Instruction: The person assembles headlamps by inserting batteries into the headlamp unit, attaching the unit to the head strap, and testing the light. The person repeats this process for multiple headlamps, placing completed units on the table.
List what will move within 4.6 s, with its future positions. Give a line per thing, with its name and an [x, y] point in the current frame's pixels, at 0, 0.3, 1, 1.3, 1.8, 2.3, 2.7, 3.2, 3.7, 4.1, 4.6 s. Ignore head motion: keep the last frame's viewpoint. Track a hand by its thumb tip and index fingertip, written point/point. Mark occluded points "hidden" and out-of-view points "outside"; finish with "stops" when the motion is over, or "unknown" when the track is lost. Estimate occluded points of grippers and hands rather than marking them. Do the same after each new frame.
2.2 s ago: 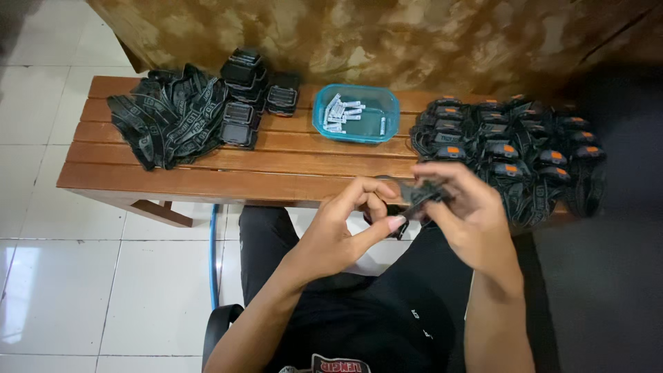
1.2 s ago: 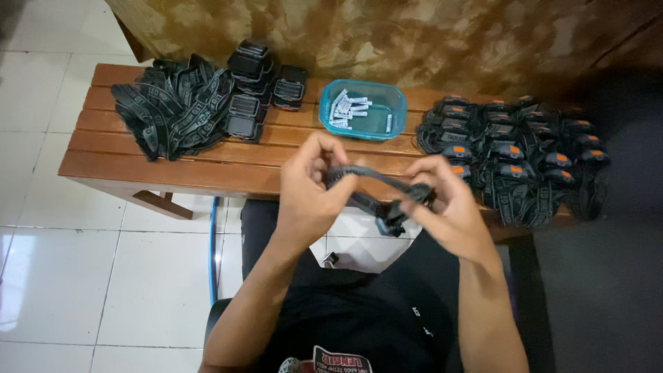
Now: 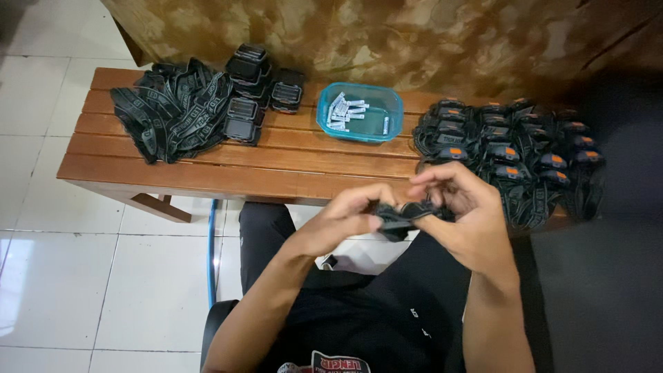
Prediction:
gray and orange headlamp with strap: [399, 221] [389, 216] [379, 222] [378, 221] [397, 227] [388, 220] [399, 217] [363, 192] [358, 215] stops
left hand: [383, 216]/[399, 214] [381, 216]/[378, 195] [380, 197]/[378, 212] [364, 190]/[367, 202] [378, 209]/[380, 207] [379, 201]/[373, 218] [388, 214]/[386, 229] [365, 185]/[362, 175] [349, 188]/[352, 210] [356, 195]/[347, 190] [356, 213]/[351, 193]
right hand: [405, 214]/[413, 180] [411, 229]/[404, 205] [398, 228]/[388, 210] [404, 215]/[389, 200] [418, 209]/[399, 191] [407, 220]/[404, 185] [403, 227]/[396, 184] [388, 203]/[381, 195] [375, 182]/[375, 176] [381, 218]/[377, 213] [401, 249]/[398, 237]

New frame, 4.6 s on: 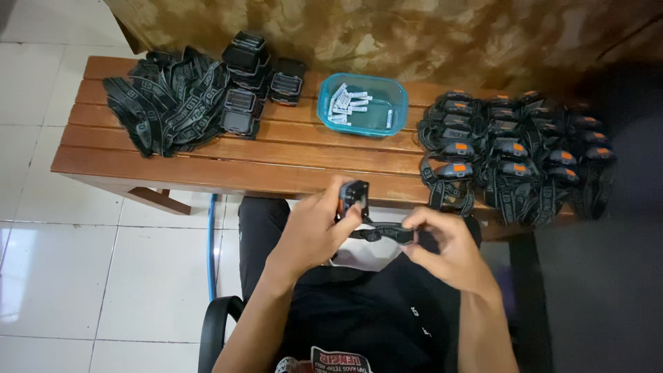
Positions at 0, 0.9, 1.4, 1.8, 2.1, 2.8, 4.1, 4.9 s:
gray and orange headlamp with strap: [363, 212] [373, 229] [370, 202] [390, 219] [378, 220] [376, 226] [397, 208] [396, 203]
left hand: [359, 212]/[354, 191] [371, 200]/[391, 204] [353, 185]/[351, 178] [387, 210]/[394, 196] [379, 226]/[389, 199] [383, 228]/[388, 213] [334, 200]/[351, 181] [325, 201]/[332, 179]
right hand: [405, 250]/[403, 237] [393, 224]/[393, 216] [404, 226]/[396, 205] [400, 212]/[401, 208] [409, 217]/[405, 218] [406, 220]/[405, 226] [412, 219]/[424, 181] [412, 228]/[426, 194]

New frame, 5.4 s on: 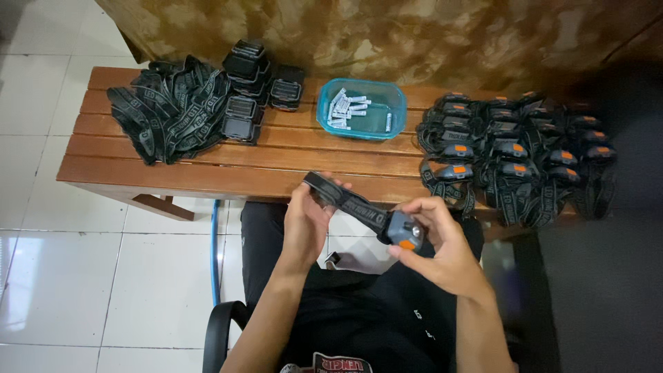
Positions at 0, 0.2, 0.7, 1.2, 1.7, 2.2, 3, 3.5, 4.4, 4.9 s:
gray and orange headlamp with strap: [383, 220] [391, 216] [398, 211] [377, 216] [425, 198] [435, 177] [439, 144] [603, 164] stops
black headlamp unit with open battery cover: [287, 86] [287, 86] [287, 86] [287, 86] [287, 86] [287, 86] [287, 86] [287, 86] [287, 86] [306, 89]
left hand: [309, 182]/[330, 173] [313, 191]/[323, 186] [333, 196]/[341, 187] [313, 191]/[315, 198] [347, 211]/[347, 216] [405, 255]/[395, 228] [420, 168]/[417, 153] [336, 177]/[336, 174] [335, 157]/[335, 159] [327, 110]/[298, 86]
right hand: [391, 252]/[408, 211] [399, 239]/[418, 196] [407, 231]/[429, 188] [387, 238]/[393, 201] [428, 203]/[441, 180] [454, 153]/[452, 148] [431, 135]/[445, 134] [469, 136]/[478, 139] [411, 179]/[410, 176] [402, 174]/[401, 171]

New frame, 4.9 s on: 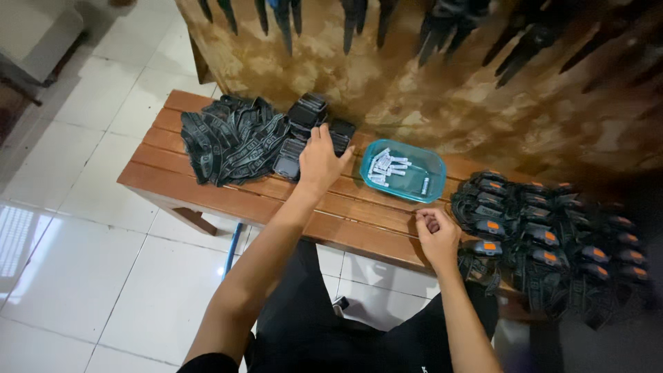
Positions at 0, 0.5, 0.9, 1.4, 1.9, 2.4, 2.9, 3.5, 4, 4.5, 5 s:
black headlamp unit with open battery cover: [338, 136] [371, 181] [407, 206] [412, 197] [420, 211] [410, 197] [398, 200] [377, 199] [413, 204] [427, 207] [413, 208]
white AAA battery: hidden hidden hidden hidden hidden hidden hidden [393, 156] [406, 204] [402, 207] [411, 206]
left hand: [352, 151]/[326, 127] [359, 200]/[346, 174] [381, 217]/[385, 187] [369, 200]/[372, 179] [382, 219]/[375, 207] [379, 204]/[363, 199] [385, 225]/[376, 192] [383, 220]/[373, 191] [384, 220]/[372, 189] [390, 224]/[382, 187] [387, 220]/[370, 195]
right hand: [420, 218]/[419, 215] [411, 200]/[410, 198] [400, 197]/[399, 185] [391, 204]/[399, 208] [402, 192]/[403, 191] [395, 200]/[397, 196] [390, 151]/[391, 151] [392, 163]/[396, 155] [410, 202]/[403, 197] [414, 200]/[402, 197] [414, 202]/[410, 192]

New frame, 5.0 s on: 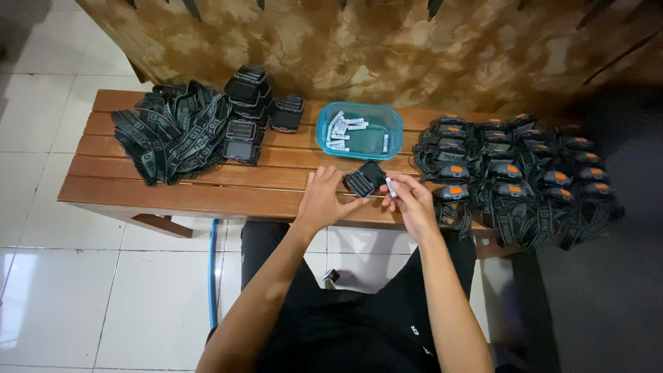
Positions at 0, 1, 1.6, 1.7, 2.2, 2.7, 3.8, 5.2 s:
white AAA battery: [391, 188] [363, 180] [361, 178] [359, 179] [356, 187] [354, 185] [354, 189] [353, 191]
left hand: [367, 204]/[349, 179] [357, 201]/[361, 166] [355, 200]/[354, 170] [358, 203]/[354, 170] [348, 184]/[339, 163] [347, 185]/[341, 165] [349, 180]/[340, 168] [352, 194]/[350, 172]
right hand: [393, 183]/[388, 174] [364, 184]/[362, 173] [362, 186]/[358, 175] [364, 187]/[358, 175] [372, 161]/[371, 164] [350, 138]/[351, 135] [362, 189]/[364, 182] [363, 189]/[370, 178]

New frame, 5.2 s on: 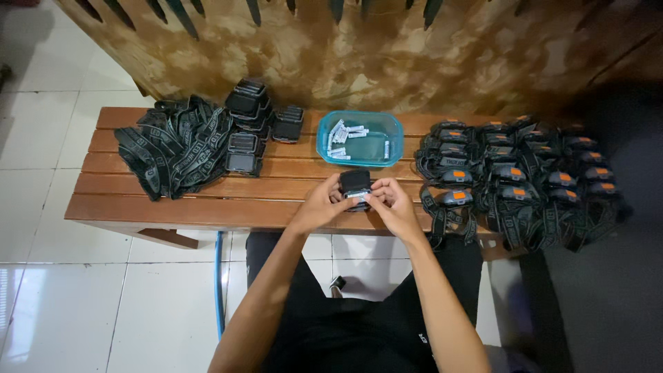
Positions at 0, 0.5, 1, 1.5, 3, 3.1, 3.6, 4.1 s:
black headlamp unit with open battery cover: [355, 190] [341, 192] [338, 191] [344, 183] [350, 192] stops
white AAA battery: [356, 200] [347, 204] [344, 201] [354, 185] [359, 193] stops
white AAA battery: [356, 194] [345, 200] [343, 197] [350, 184] [355, 193] stops
white AAA battery: hidden hidden [351, 156] [382, 164] [365, 193] [364, 193] [367, 194] [368, 197]
left hand: [356, 203]/[353, 181] [346, 185]/[338, 183] [343, 179]/[337, 181] [341, 184]/[332, 179] [362, 213]/[350, 180] [362, 213]/[349, 181] [360, 214]/[356, 181] [357, 218]/[360, 179]
right hand: [367, 197]/[374, 187] [378, 152]/[379, 149] [354, 159]/[355, 155] [386, 173]/[380, 152] [368, 199]/[365, 194] [368, 199]/[365, 194] [370, 203]/[367, 187] [366, 208]/[368, 179]

